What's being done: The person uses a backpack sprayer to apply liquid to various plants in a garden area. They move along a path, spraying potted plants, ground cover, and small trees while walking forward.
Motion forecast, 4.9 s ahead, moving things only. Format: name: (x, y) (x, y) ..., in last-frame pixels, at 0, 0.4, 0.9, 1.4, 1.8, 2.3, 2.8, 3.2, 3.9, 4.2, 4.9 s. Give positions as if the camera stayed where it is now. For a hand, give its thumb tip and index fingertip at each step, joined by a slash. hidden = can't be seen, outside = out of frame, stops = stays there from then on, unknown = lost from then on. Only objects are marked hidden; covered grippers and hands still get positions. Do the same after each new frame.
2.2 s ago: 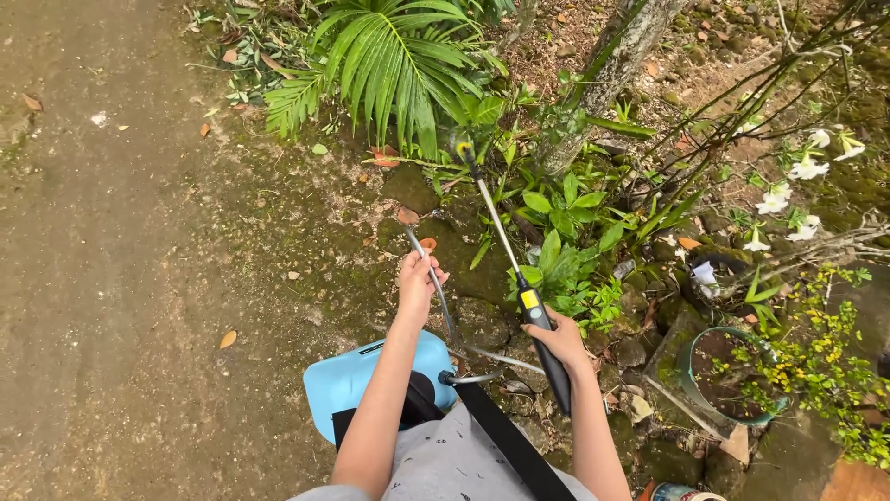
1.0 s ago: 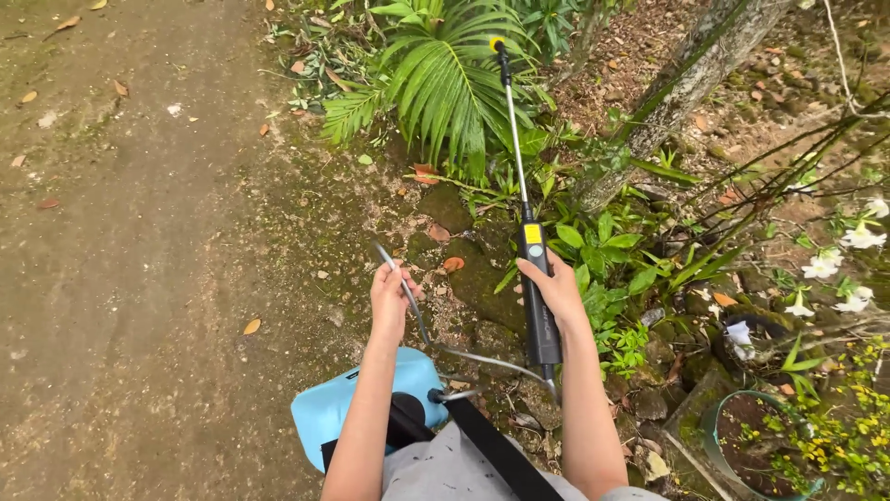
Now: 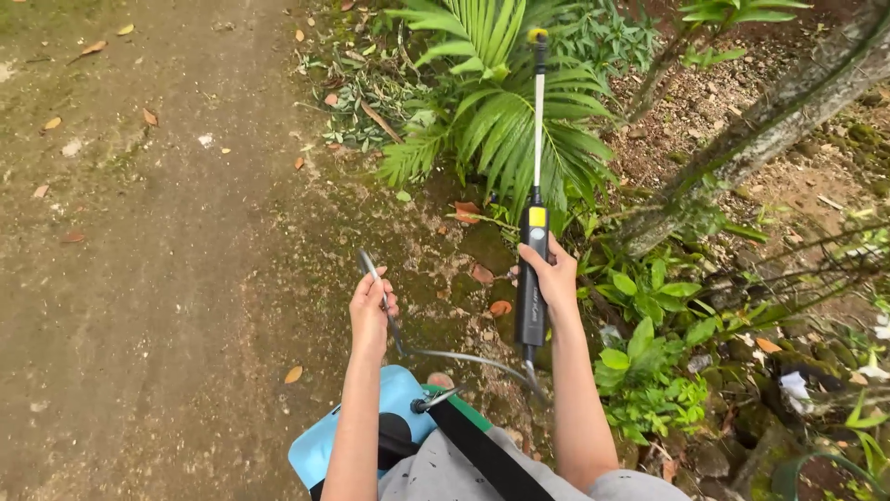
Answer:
black and yellow sprayer wand: (537, 212) (521, 147) (506, 118) (463, 127) (487, 129) (568, 111) (604, 98) (606, 90) (606, 97) (578, 115) (547, 155)
gray sprayer hose: (395, 331) (391, 242) (348, 183) (310, 164) (336, 166) (401, 145) (455, 136) (461, 145) (448, 139) (449, 145) (414, 165)
left hand: (379, 281)/(384, 270) (381, 198)/(387, 191) (344, 143)/(353, 141) (314, 126)/(325, 127) (345, 130)/(355, 131) (413, 106)/(421, 109) (471, 94)/(478, 98) (476, 104)/(483, 107) (462, 103)/(469, 105) (469, 109)/(476, 113) (436, 126)/(445, 131)
right hand: (517, 248)/(540, 233) (502, 176)/(526, 171) (473, 136)/(507, 143) (427, 142)/(463, 152) (449, 137)/(486, 156) (529, 118)/(562, 137) (569, 113)/(603, 125) (572, 106)/(603, 118) (570, 107)/(600, 122) (541, 125)/(570, 143) (506, 162)/(543, 182)

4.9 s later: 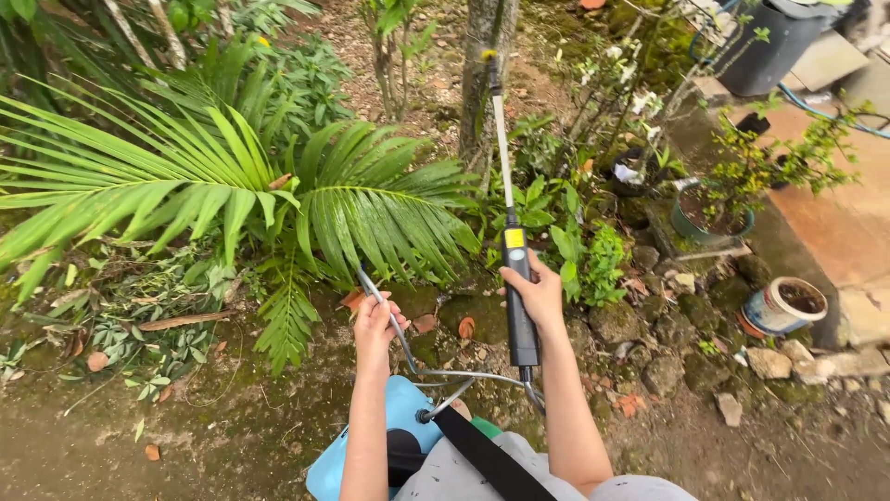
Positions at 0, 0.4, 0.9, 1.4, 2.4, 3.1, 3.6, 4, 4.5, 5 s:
black and yellow sprayer wand: (515, 231) (605, 300) (647, 389) (738, 455) outside outside outside outside outside outside
gray sprayer hose: (407, 351) (445, 407) (496, 469) outside outside (768, 326) (766, 288) (885, 292) outside outside
left hand: (385, 301)/(389, 294) (426, 350)/(429, 341) (486, 401)/(489, 392) (571, 437)/(572, 426) (791, 490)/(786, 480) (778, 287)/(776, 284) (768, 246)/(765, 245) (887, 249)/(878, 245) outside outside
right hand: (500, 270)/(527, 250) (584, 337)/(616, 322) (626, 431)/(650, 411) (718, 500)/(732, 477) outside outside outside outside outside outside

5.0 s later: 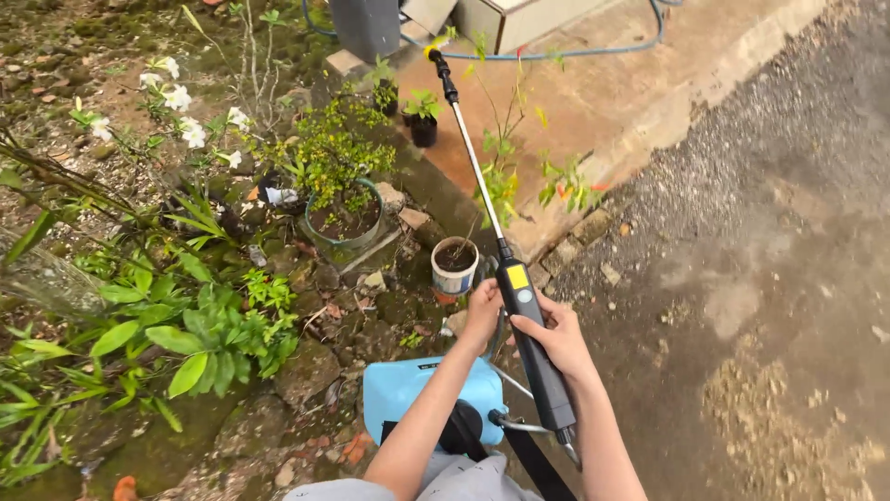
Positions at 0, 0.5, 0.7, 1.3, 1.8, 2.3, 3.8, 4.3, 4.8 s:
black and yellow sprayer wand: (513, 267) (572, 164) (622, 134) (730, 109) (689, 54) (645, 21) outside outside outside
gray sprayer hose: (498, 348) (545, 294) (574, 283) (658, 228) (649, 134) (619, 97) outside outside outside
left hand: (505, 286)/(508, 281) (574, 246)/(576, 235) (595, 229)/(594, 230) (648, 172)/(648, 172) (635, 93)/(636, 93) (593, 68)/(590, 68) outside outside outside
right hand: (506, 320)/(519, 287) (575, 211)/(575, 186) (622, 179)/(619, 161) (742, 144)/(732, 136) (704, 79)/(696, 79) (662, 36)/(649, 34) outside outside outside

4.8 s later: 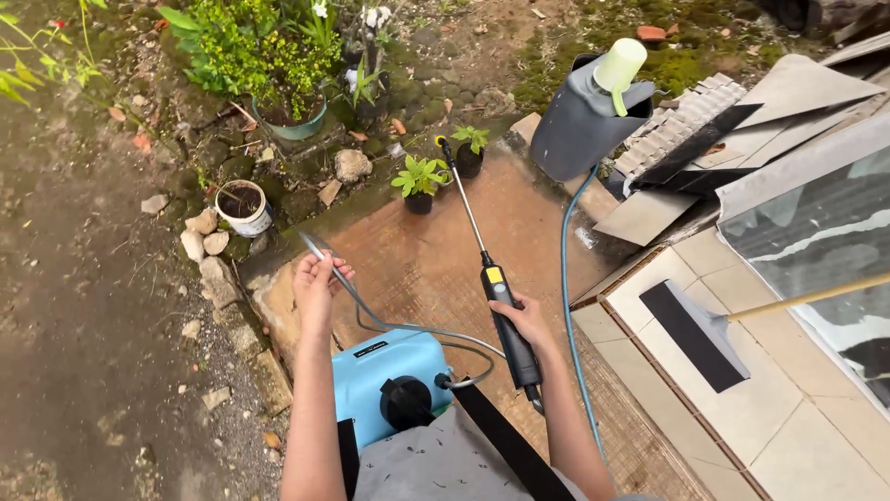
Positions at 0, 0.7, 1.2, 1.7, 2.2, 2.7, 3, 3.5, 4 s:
black and yellow sprayer wand: (492, 270) (502, 273) (484, 260) (495, 231) (508, 216) (536, 188) (541, 162) (512, 104) (479, 49)
gray sprayer hose: (369, 313) (385, 307) (367, 289) (356, 268) (362, 252) (398, 215) (412, 195) (401, 185) (373, 136)
left hand: (328, 256)/(328, 252) (344, 252)/(344, 249) (324, 238)/(325, 234) (311, 218)/(313, 216) (323, 203)/(325, 200) (364, 170)/(364, 168) (375, 153)/(375, 152) (358, 151)/(357, 151) (334, 103)/(333, 103)
right hand: (488, 307)/(492, 299) (498, 305)/(503, 301) (478, 288)/(484, 288) (488, 258)/(495, 260) (496, 242)/(505, 245) (526, 211)/(531, 213) (535, 184)/(538, 187) (511, 132)/(514, 125) (478, 76)/(487, 67)

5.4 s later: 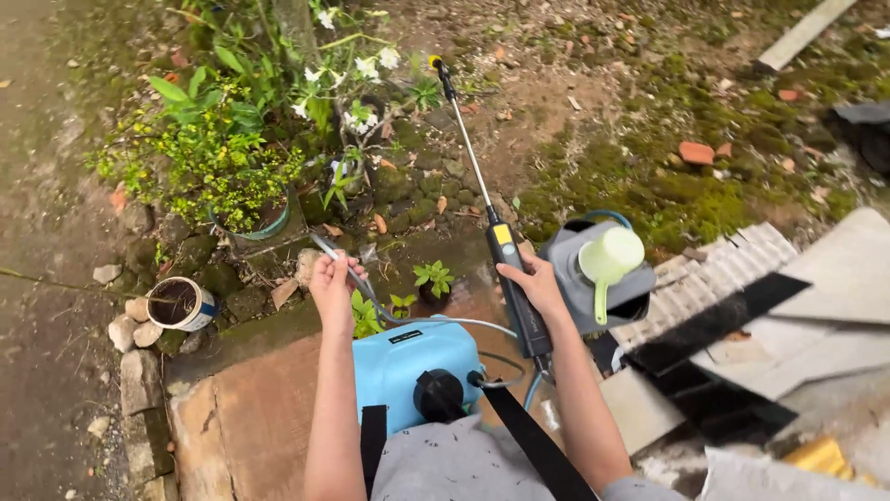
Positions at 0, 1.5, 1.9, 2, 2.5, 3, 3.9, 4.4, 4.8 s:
black and yellow sprayer wand: (501, 228) (546, 73) (540, 32) (522, 24) outside outside outside outside outside
gray sprayer hose: (380, 306) (466, 133) (463, 97) (457, 86) (460, 71) (473, 45) outside outside outside
left hand: (342, 256)/(342, 252) (420, 89)/(416, 93) (429, 60)/(426, 63) (429, 53)/(425, 57) (429, 36)/(426, 42) (444, 10)/(440, 15) outside outside outside
right hand: (494, 269)/(497, 255) (556, 94)/(554, 91) (548, 53)/(547, 48) (532, 46)/(530, 39) (521, 15)/(518, 10) outside outside outside outside

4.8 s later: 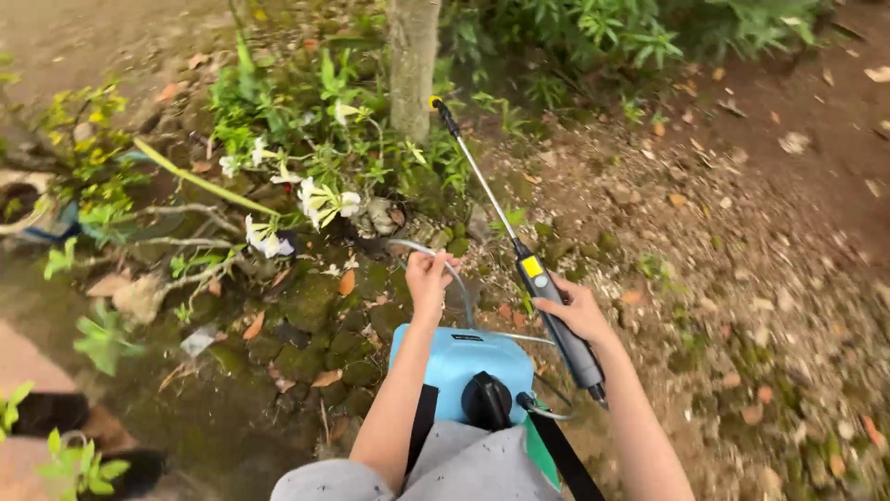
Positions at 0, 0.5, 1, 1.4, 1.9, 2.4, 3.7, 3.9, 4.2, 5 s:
black and yellow sprayer wand: (528, 260) (569, 252) (555, 242) (570, 242) (578, 248) (624, 216) (679, 150) (675, 145) (675, 124) (653, 101)
gray sprayer hose: (466, 295) (532, 301) (521, 317) (516, 317) (526, 319) (593, 269) (651, 212) (646, 205) (647, 177) (646, 145)
left hand: (443, 250)/(436, 253) (498, 272)/(490, 273) (487, 303)/(479, 303) (482, 299)/(475, 298) (490, 307)/(484, 306) (556, 257)/(549, 258) (627, 201)/(620, 202) (622, 190)/(614, 191) (622, 161)/(616, 162) (625, 129)/(618, 131)
right hand: (532, 304)/(541, 272) (592, 285)/(578, 253) (582, 273)/(565, 246) (590, 272)/(579, 253) (598, 276)/(592, 269) (648, 238)/(635, 230) (693, 170)/(681, 164) (691, 165)/(678, 158) (690, 143)/(678, 135) (675, 118)/(657, 109)

